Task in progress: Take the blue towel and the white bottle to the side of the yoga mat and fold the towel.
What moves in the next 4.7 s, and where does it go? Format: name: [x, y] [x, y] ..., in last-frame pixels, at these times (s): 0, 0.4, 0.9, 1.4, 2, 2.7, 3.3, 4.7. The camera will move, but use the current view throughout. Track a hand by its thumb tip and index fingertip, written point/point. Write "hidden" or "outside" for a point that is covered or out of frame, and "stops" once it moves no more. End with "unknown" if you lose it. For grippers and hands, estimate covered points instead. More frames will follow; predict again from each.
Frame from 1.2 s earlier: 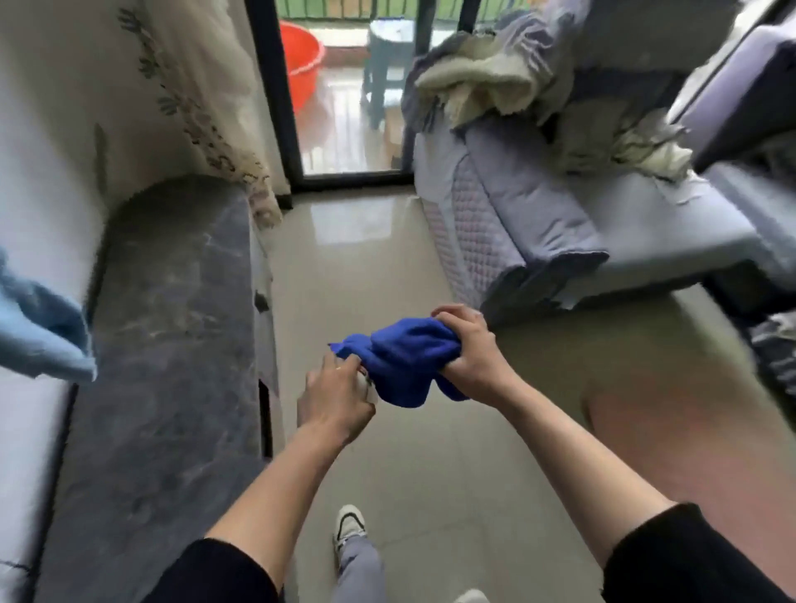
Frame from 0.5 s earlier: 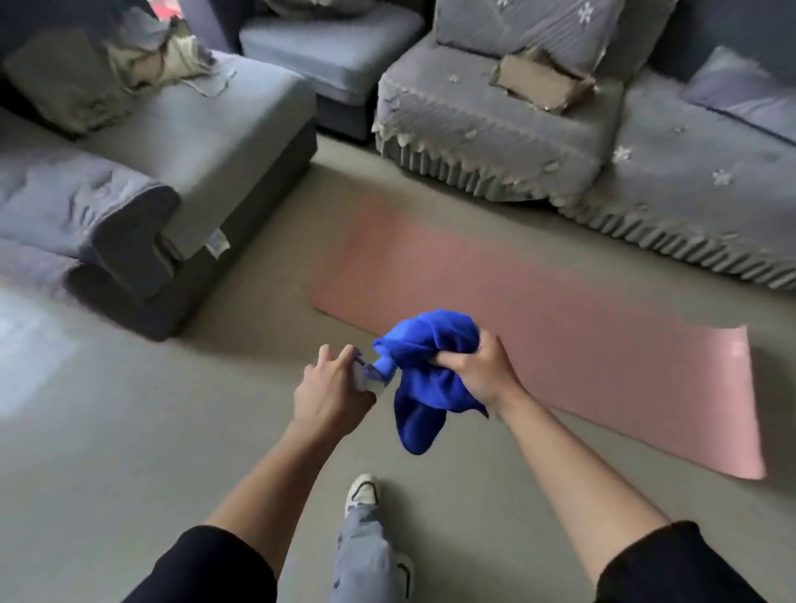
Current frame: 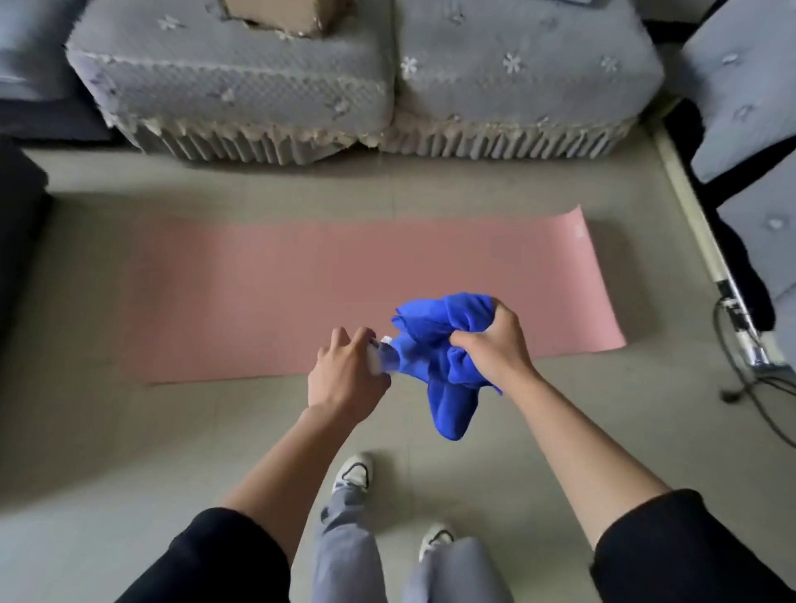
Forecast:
blue towel: [443, 351] [584, 296] [607, 290] [574, 299] [579, 313] [580, 304] [564, 300] [548, 273]
white bottle: [376, 358] [523, 330] [559, 353] [553, 363] [548, 364] stops
left hand: [382, 372]/[372, 334] [535, 338]/[523, 316] [565, 359]/[556, 341] [557, 372]/[556, 355] [566, 375]/[553, 353] [569, 274]/[579, 280] [569, 261]/[587, 267] [501, 260]/[501, 246]
right hand: [460, 337]/[461, 309] [601, 299]/[597, 265] [619, 289]/[618, 275] [581, 296]/[582, 287] [590, 301]/[586, 295] [594, 311]/[589, 295] [561, 304]/[560, 308] [607, 241]/[601, 232]

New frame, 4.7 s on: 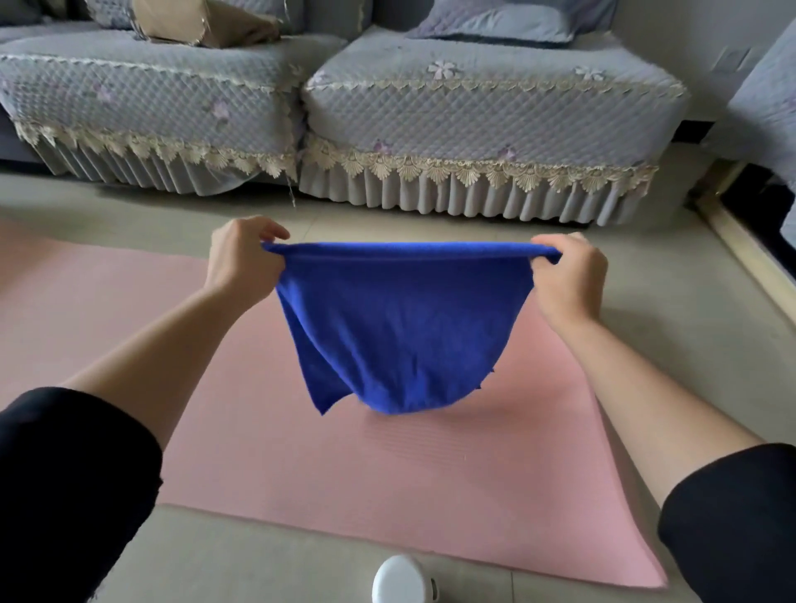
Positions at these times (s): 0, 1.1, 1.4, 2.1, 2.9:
blue towel: [400, 318] [418, 417] [416, 417] [368, 418] outside
left hand: [268, 257]/[281, 232] [340, 388]/[332, 365] [380, 459]/[385, 430] [337, 440]/[317, 428] outside
right hand: [547, 259]/[532, 242] [497, 395]/[520, 384] [487, 435]/[502, 432] [393, 424]/[417, 415] outside

